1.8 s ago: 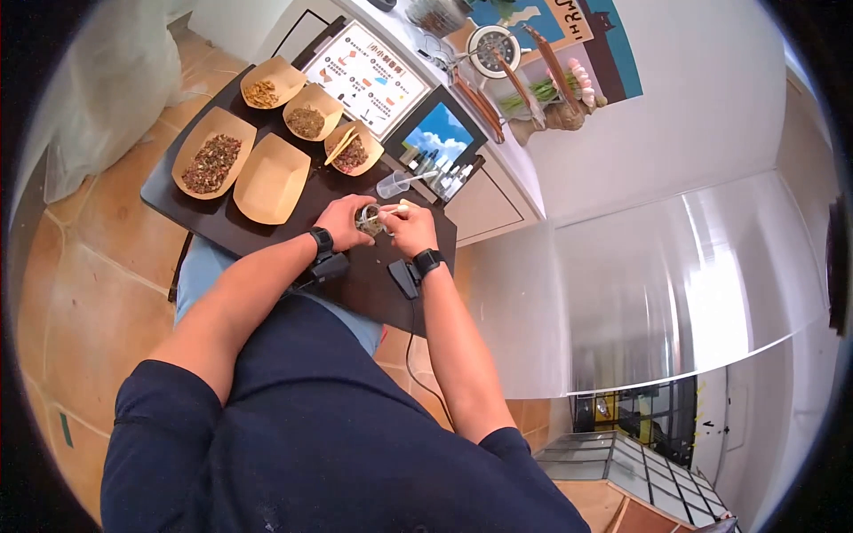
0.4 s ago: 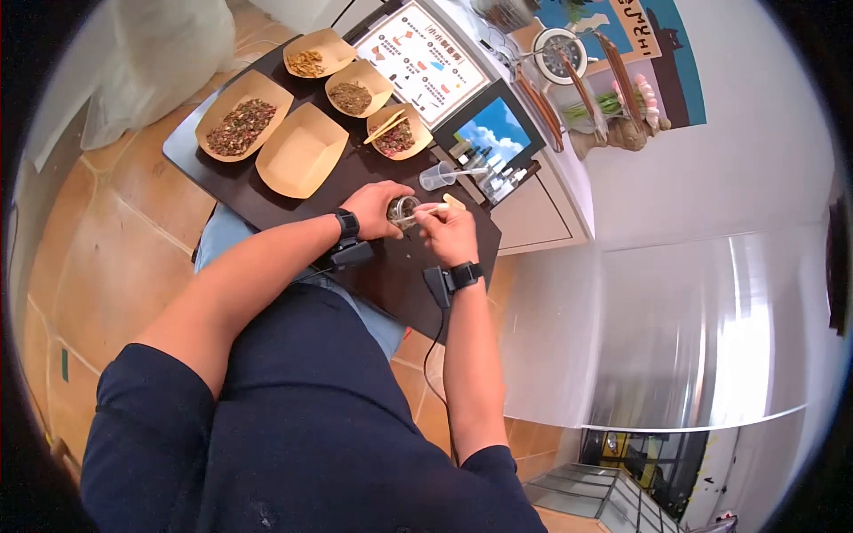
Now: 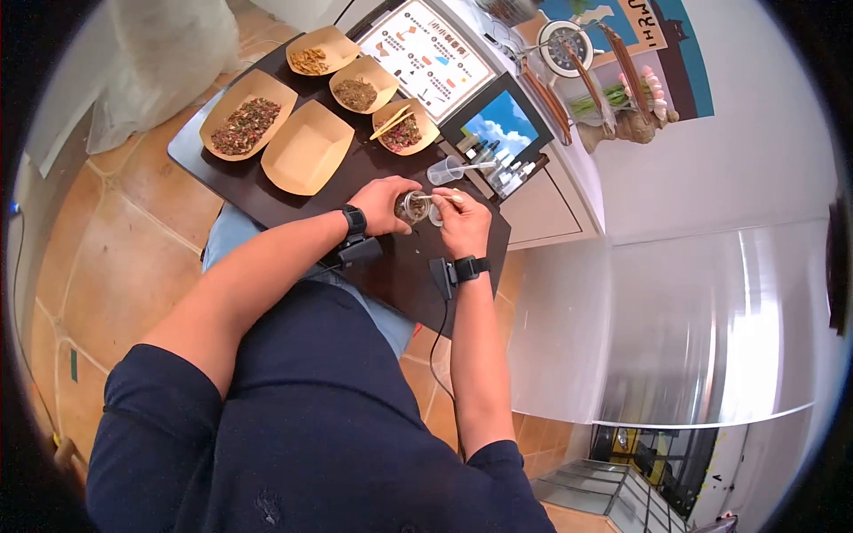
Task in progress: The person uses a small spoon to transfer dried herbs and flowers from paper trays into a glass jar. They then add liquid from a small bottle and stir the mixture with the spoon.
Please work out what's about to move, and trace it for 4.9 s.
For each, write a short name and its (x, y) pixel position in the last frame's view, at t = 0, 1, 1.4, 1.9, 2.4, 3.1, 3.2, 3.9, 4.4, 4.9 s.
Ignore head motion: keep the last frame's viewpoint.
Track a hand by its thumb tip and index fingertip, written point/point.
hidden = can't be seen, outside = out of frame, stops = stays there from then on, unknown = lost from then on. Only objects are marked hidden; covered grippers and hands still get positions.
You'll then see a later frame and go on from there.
small glass jar of herbs: (412, 207) (398, 167) (357, 146) (336, 172) (339, 209) (416, 246) (426, 251) (441, 255) stops
small white spoon: (439, 197) (403, 144) (350, 115) (330, 141) (338, 181) (426, 227) (435, 232) (454, 237) (450, 234) (449, 232)
round translucent plastic lid: (436, 215) (436, 215) (436, 215) (436, 215) (437, 213) (449, 225) (456, 236) (468, 246) stops
left hand: (406, 231)/(417, 188) (413, 196)/(411, 156) (377, 180)/(375, 137) (350, 204)/(351, 149) (353, 238)/(353, 184) (416, 269)/(428, 229) (423, 271)/(436, 233) (424, 215)/(426, 191) (423, 205)/(422, 202) (427, 206)/(427, 205)
right hand: (434, 199)/(433, 195) (442, 255)/(445, 248) (399, 222)/(397, 220) (374, 213)/(393, 191) (447, 222)/(454, 213) (442, 229)/(458, 216) (449, 239)/(465, 227) (457, 269)/(472, 246) (445, 272)/(467, 245) (444, 273)/(466, 247)

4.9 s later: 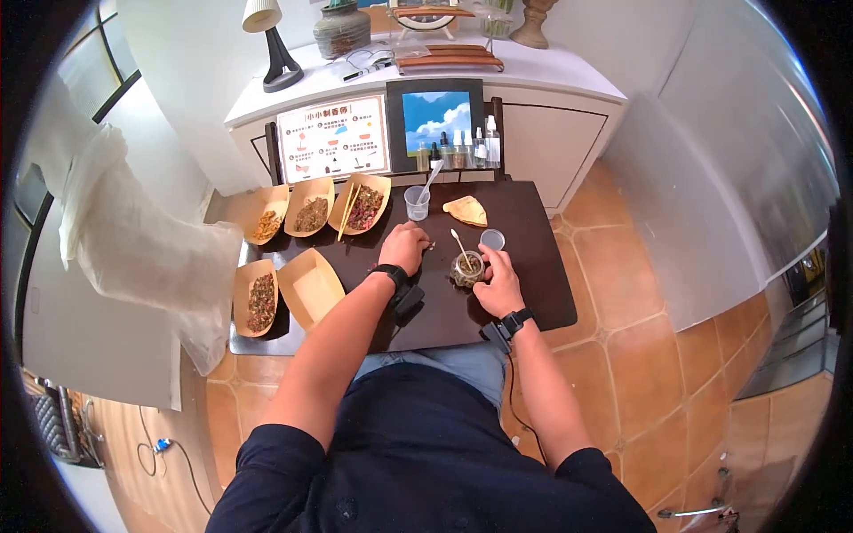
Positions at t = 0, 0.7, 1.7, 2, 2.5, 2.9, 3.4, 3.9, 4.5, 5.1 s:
empty paper tray: (311, 286) (311, 286) (306, 285) (282, 319) (238, 407) (256, 391) (253, 382) (231, 376) (214, 379) (182, 363)
folded tan paper napkin: (467, 211) (467, 211) (467, 211) (465, 211) (473, 212) (417, 199) (352, 263) (307, 312) (254, 366) (353, 291)
left hand: (424, 244)/(424, 242) (462, 265)/(469, 260) (310, 305)/(290, 304) (281, 350)/(260, 332) (248, 432)/(247, 420) (269, 412)/(267, 398) (273, 404)/(264, 384) (269, 393)/(260, 369) (261, 395)/(253, 372) (222, 395)/(210, 367)
right hand: (480, 284)/(482, 246) (483, 283)/(481, 249) (482, 205)/(482, 188) (471, 209)/(475, 187) (469, 211)/(473, 204) (422, 185)/(427, 180) (407, 240)/(410, 242) (304, 314)/(306, 311) (255, 363)/(251, 357) (356, 285)/(357, 280)

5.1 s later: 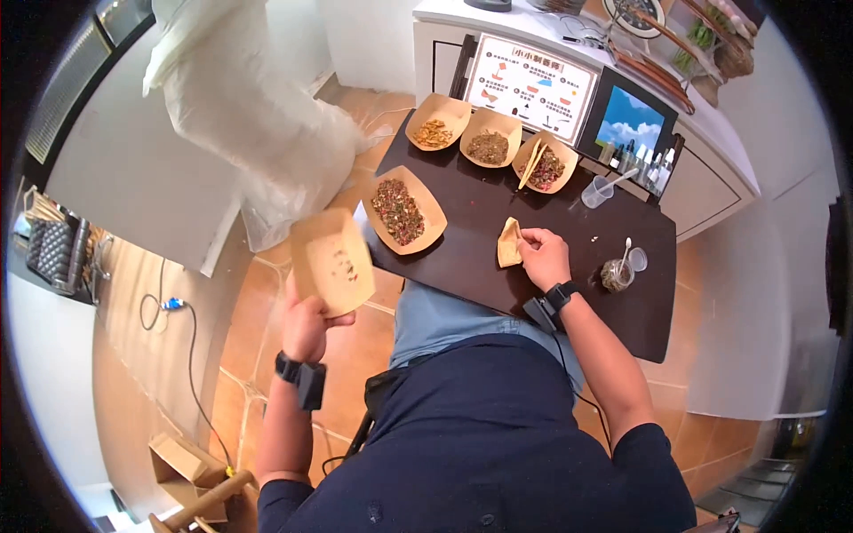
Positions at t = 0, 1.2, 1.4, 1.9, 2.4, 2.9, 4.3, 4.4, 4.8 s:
small glass jar of herbs: (616, 274) (616, 274) (616, 274) (616, 274) (616, 274) (616, 274) (612, 272) (606, 266) (571, 226)
small white spoon: (625, 255) (625, 255) (625, 255) (625, 255) (625, 255) (625, 255) (622, 250) (615, 245) (591, 222)
empty paper tray: (332, 261) (502, 213) (459, 202) stops
paper tray of mixed dried herbs: (403, 211) (403, 211) (403, 211) (399, 203) (396, 183) stops
folded tan paper napkin: (509, 244) (522, 252) (522, 252) (500, 239) (486, 243) (487, 208) (640, 232) stops
left hand: (323, 302)/(315, 262) (499, 245)/(468, 206) (458, 239)/(440, 205) (376, 207)/(368, 171) (375, 173)/(378, 138) (380, 166)/(376, 139) (612, 288)/(622, 255) (609, 280)/(616, 246) (573, 240)/(580, 203)
right hand: (521, 241)/(520, 236) (539, 246)/(539, 229) (540, 248)/(541, 226) (516, 232)/(512, 218) (498, 234)/(498, 225) (503, 203)/(504, 195) (619, 256)/(624, 241) (611, 244)/(614, 237) (594, 219)/(592, 215)

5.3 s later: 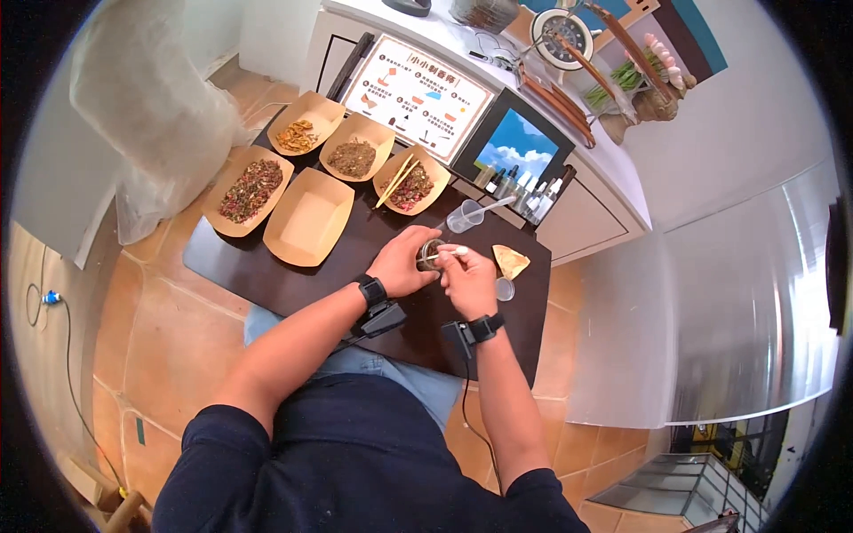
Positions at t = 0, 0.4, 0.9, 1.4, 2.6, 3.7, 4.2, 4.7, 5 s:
right hand: (443, 254)/(437, 250) (451, 251)/(448, 245) (452, 247)/(449, 245) (453, 244)/(449, 243) (459, 241)/(452, 240) (461, 242)/(455, 238) (461, 246)/(455, 241) (465, 246)/(462, 242) (468, 241)/(465, 241)

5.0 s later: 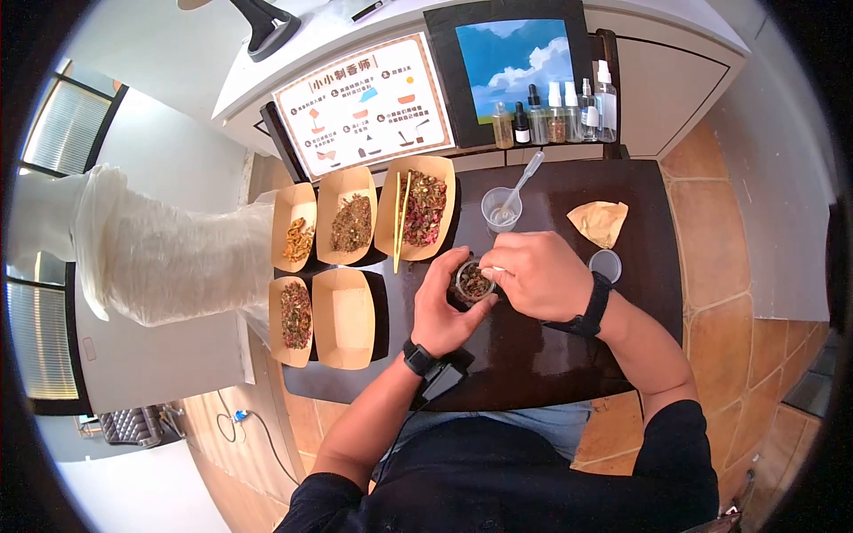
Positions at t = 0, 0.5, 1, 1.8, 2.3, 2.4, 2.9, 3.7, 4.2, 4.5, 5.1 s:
right hand: (493, 275)/(493, 272) (485, 283)/(479, 280) (492, 266)/(485, 261) (489, 274)/(479, 270) (490, 271)/(486, 265) (488, 277)/(485, 272) (497, 289)/(483, 271) (481, 281)/(476, 277) (485, 270)/(481, 265) (485, 271)/(483, 268) (484, 279)/(482, 276)

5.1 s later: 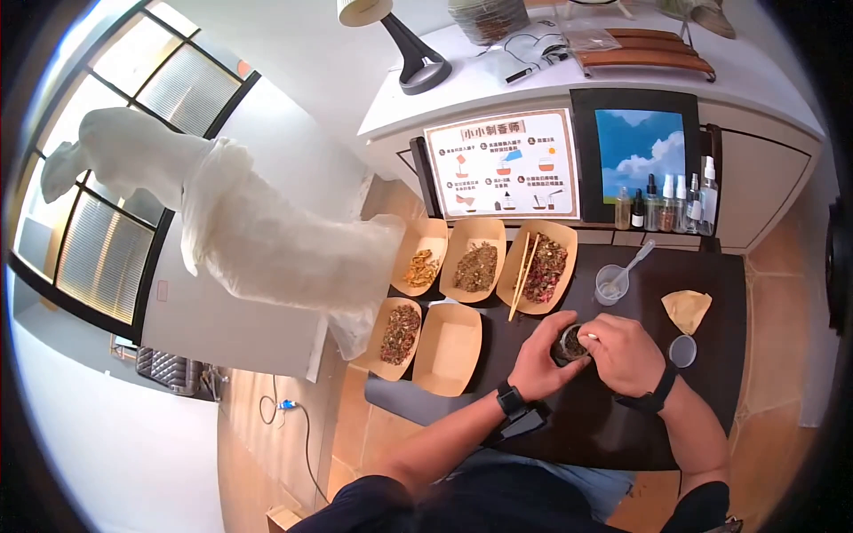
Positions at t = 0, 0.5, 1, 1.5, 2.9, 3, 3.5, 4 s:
right hand: (588, 340)/(587, 338) (591, 338)/(593, 336) (588, 337)/(587, 327) (676, 263)/(672, 264) (644, 265)/(643, 236) (640, 266)/(639, 242) (637, 269)/(639, 261) (704, 222)/(708, 202)

